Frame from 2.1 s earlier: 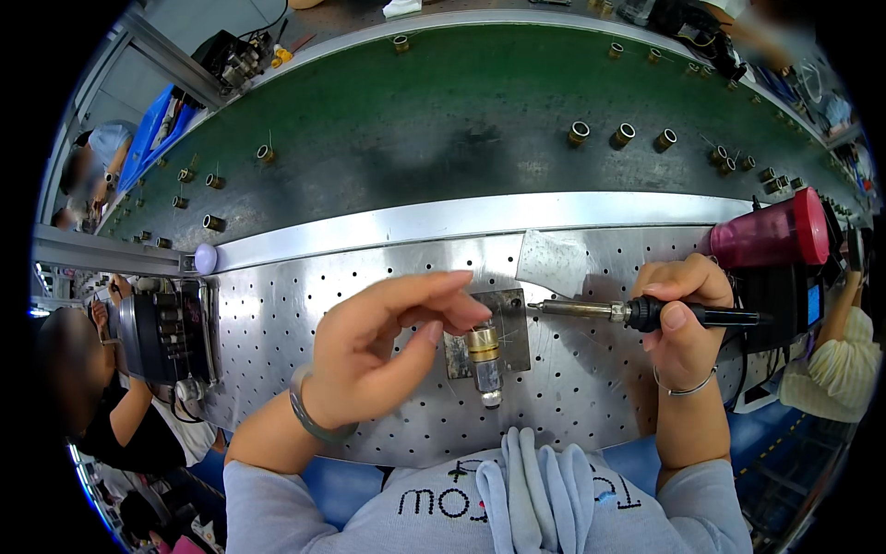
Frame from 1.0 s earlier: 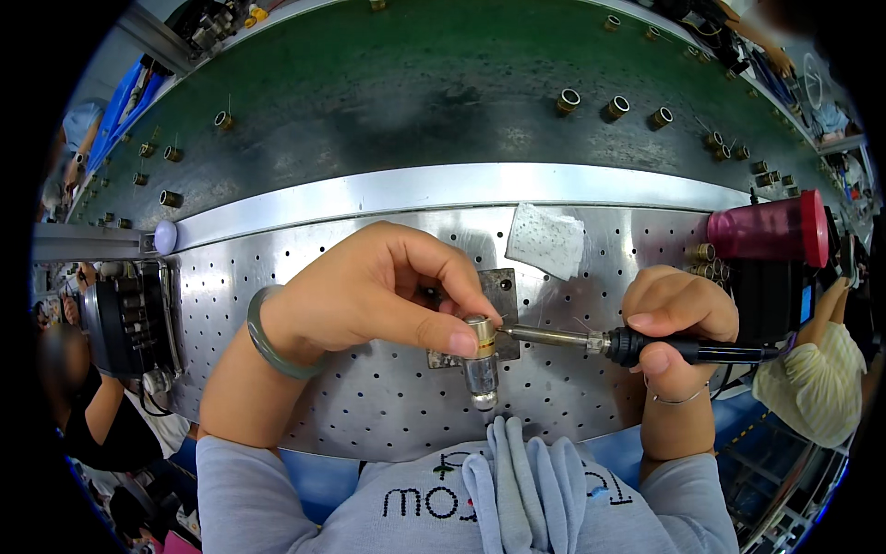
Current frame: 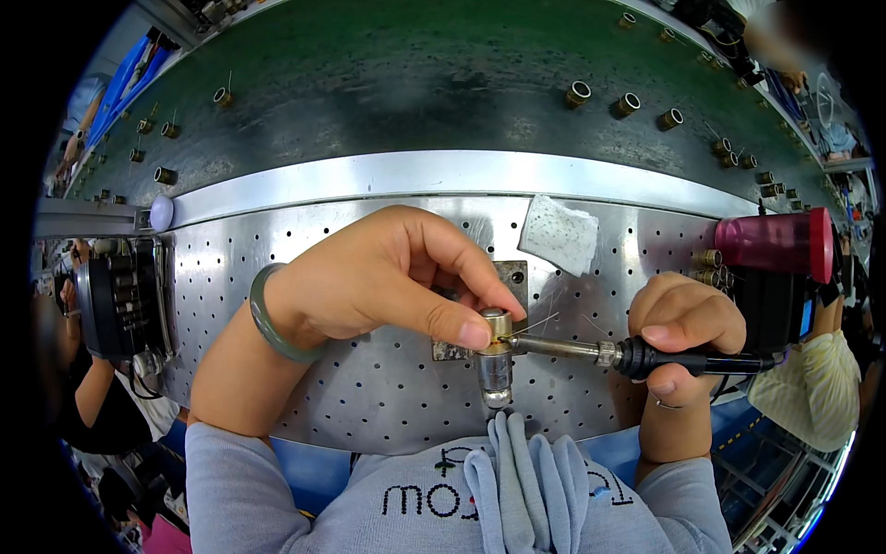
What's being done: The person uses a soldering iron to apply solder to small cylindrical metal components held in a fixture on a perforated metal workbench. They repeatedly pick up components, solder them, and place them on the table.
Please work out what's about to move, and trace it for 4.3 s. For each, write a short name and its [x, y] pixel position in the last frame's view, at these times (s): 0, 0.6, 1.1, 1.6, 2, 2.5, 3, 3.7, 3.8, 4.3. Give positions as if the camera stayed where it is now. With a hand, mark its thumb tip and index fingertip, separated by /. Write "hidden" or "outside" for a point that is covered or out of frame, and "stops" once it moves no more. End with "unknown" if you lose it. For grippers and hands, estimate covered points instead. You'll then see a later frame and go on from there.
black-handled soldering iron: [638, 357] [641, 351] [641, 350] [639, 351] [644, 348] [654, 343] [661, 340] [643, 342] stops
left hand: [477, 349]/[511, 311] [477, 348]/[513, 311] [481, 349]/[513, 309] [482, 347]/[512, 310] [479, 346]/[512, 313] [473, 349]/[510, 309] [478, 321]/[533, 269] [485, 336]/[521, 306] stops
right hand: [629, 387]/[654, 337] [643, 375]/[656, 326] [640, 375]/[656, 325] [638, 372]/[655, 329] [645, 376]/[659, 323] [657, 356]/[669, 321] [672, 350]/[680, 316] [647, 368]/[662, 322] [642, 368]/[658, 322] [636, 370]/[653, 324]

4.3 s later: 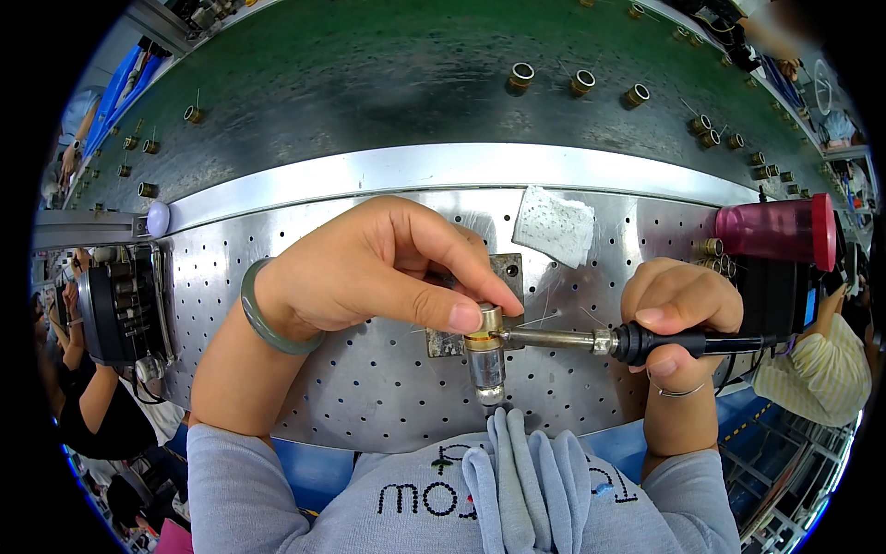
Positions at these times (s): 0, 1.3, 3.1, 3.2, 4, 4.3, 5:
black-handled soldering iron: [635, 342] [657, 325] [669, 333] [669, 333] [655, 329] stops
small metal cylinder with wire leads: [485, 321] [493, 318] [514, 313] stops
left hand: [475, 334]/[509, 303] [485, 341]/[518, 295] [499, 318]/[532, 288] [502, 318]/[533, 291] [503, 320]/[524, 297] [500, 330]/[524, 297] [496, 335]/[534, 294]
right hand: [633, 366]/[650, 319] [663, 352]/[673, 304] [687, 351]/[684, 309] [686, 352]/[683, 309] [655, 354]/[668, 306] stops

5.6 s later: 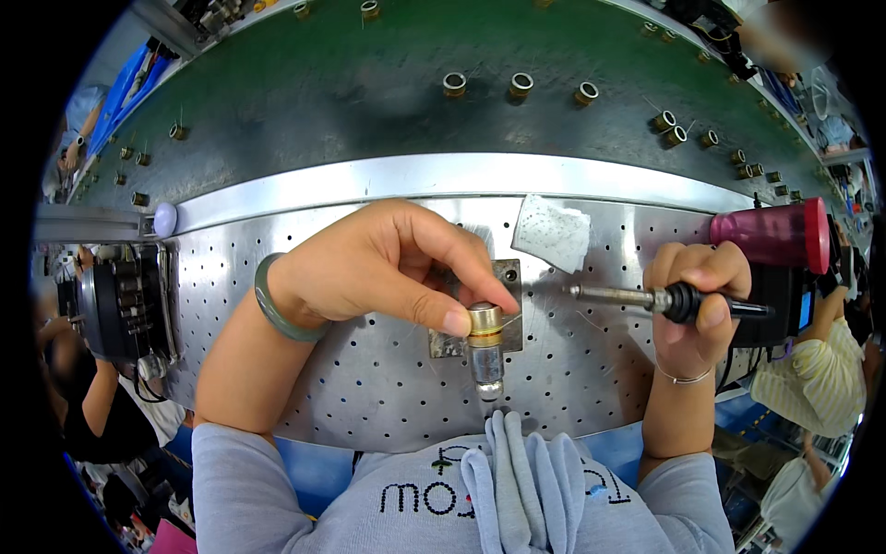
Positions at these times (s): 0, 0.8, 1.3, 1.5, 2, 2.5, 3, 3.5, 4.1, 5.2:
black-handled soldering iron: [677, 301] hidden hidden hidden [606, 225] [654, 234] [662, 263] [630, 361] [624, 365] [606, 363]
small metal cylinder with wire leads: [485, 321] [782, 390] hidden hidden hidden hidden hidden hidden hidden hidden
small metal cylinder with wire leads: [519, 87] [519, 87] [519, 87] [519, 87] [519, 87] [519, 87] [462, 184] [449, 345] stops
left hand: [462, 341]/[505, 306] [774, 395]/[783, 399] [751, 334]/[752, 333] [756, 324]/[759, 325] [715, 482]/[722, 471] [400, 104]/[383, 86] [453, 187]/[449, 166] [442, 342]/[484, 314] [441, 352]/[483, 315] [441, 356]/[484, 316]
right hand: [707, 311]/[696, 282] [656, 258]/[645, 270] [666, 263]/[660, 275] [662, 263]/[657, 272] [536, 210]/[544, 223] [638, 210]/[639, 218] [655, 243]/[654, 244] [635, 373]/[647, 341] [623, 381]/[640, 340] [601, 382]/[618, 341]

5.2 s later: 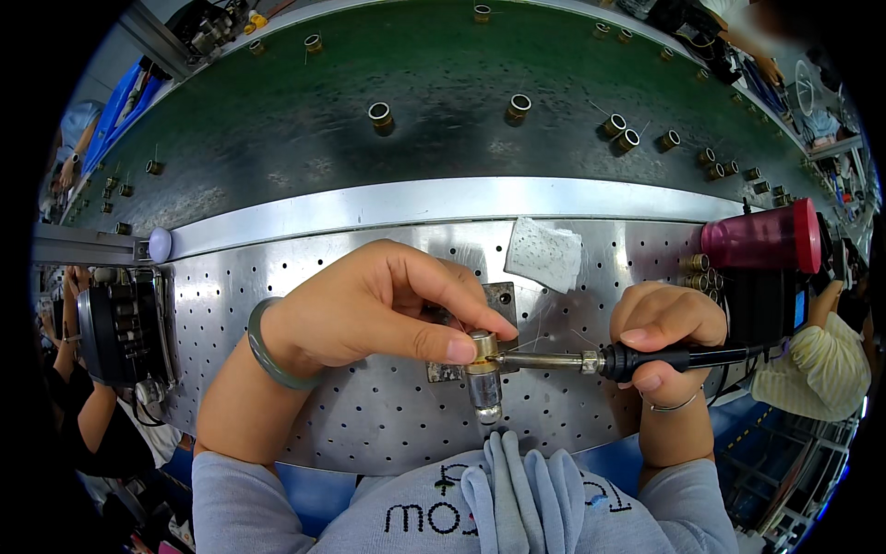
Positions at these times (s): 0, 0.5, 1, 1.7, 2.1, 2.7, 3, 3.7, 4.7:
black-handled soldering iron: [623, 361] [628, 360] [623, 362] [652, 349] [634, 358] [636, 362] [627, 361] stops
left hand: [470, 366]/[506, 328] [471, 372]/[510, 328] [473, 370]/[510, 330] [462, 323]/[511, 249] [460, 359]/[498, 327] [473, 357]/[502, 328] [473, 357]/[501, 328] [471, 365]/[502, 326] [472, 367]/[505, 326]
right hand: [619, 380]/[633, 339] [625, 383]/[639, 334] [618, 382]/[637, 340] [659, 360]/[667, 327] [635, 382]/[647, 337] [637, 385]/[648, 334] [622, 389]/[639, 336] stops

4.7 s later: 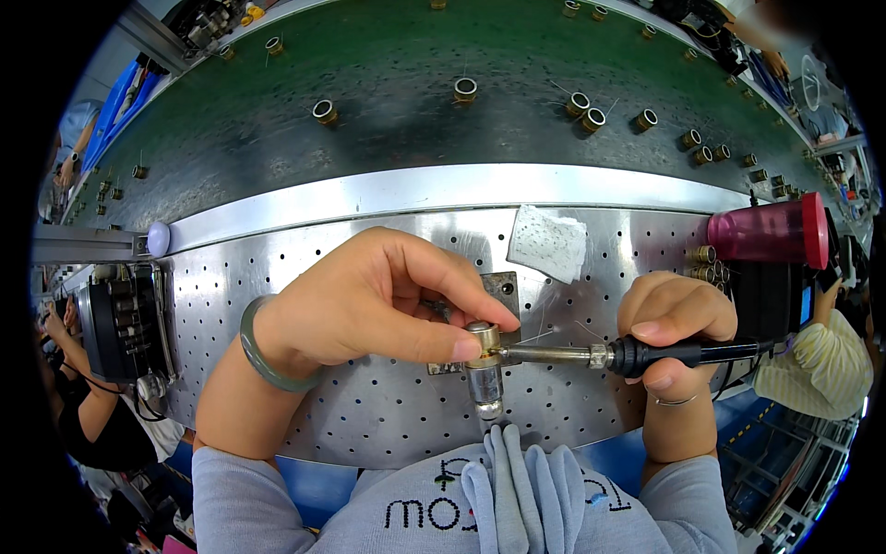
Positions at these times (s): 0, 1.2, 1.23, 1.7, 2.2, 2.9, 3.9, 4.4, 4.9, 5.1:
black-handled soldering iron: [631, 356] [664, 333] [663, 332] [675, 320] [647, 349] [633, 350] [633, 354] [629, 361] [628, 356] [644, 347]
small metal cylinder with wire leads: [482, 341] [185, 140] stops
small metal cylinder with wire leads: [464, 91] [464, 91] [464, 91] [473, 175] [488, 347] [486, 340] stops
left hand: [473, 360]/[507, 317] [267, 81]/[251, 50] [306, 80]/[289, 51] [464, 166]/[455, 151] [467, 356]/[502, 316] stops
right hand: [629, 386]/[644, 330] [664, 343]/[675, 316] [664, 340]/[674, 313] [674, 323]/[684, 300] [648, 361]/[658, 327] [638, 371]/[649, 329] [633, 377]/[646, 329] [623, 385]/[643, 341] [624, 381]/[641, 336] [639, 371]/[654, 326]

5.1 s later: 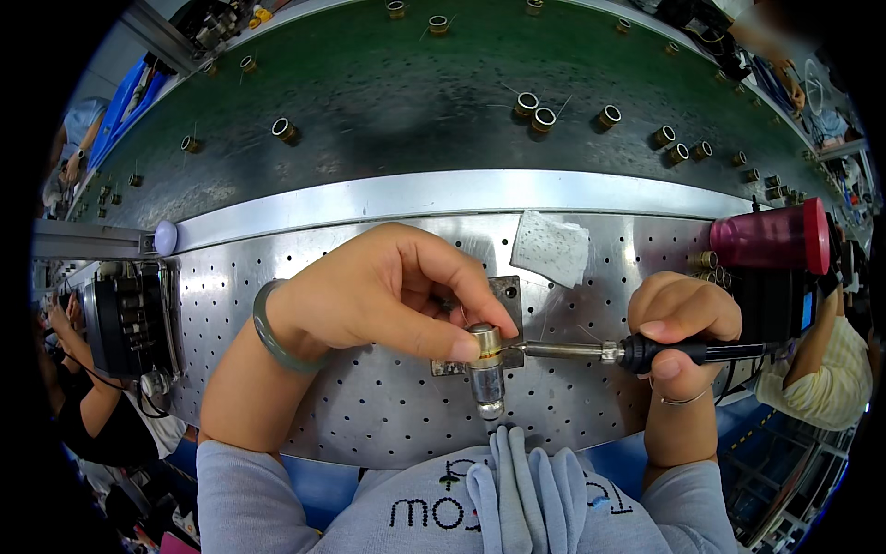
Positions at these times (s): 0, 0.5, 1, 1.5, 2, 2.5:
black-handled soldering iron: [644, 352] [628, 363] [630, 358] [653, 343] [633, 347] [629, 352]
left hand: [468, 364]/[502, 326] [473, 360]/[500, 325] [470, 364]/[505, 324] [457, 361]/[513, 306] [468, 352]/[493, 322] unknown
right hand: [639, 376]/[654, 331] [624, 385]/[641, 337] [627, 382]/[644, 335] [656, 357]/[667, 325] [635, 372]/[648, 326] [630, 374]/[645, 329]

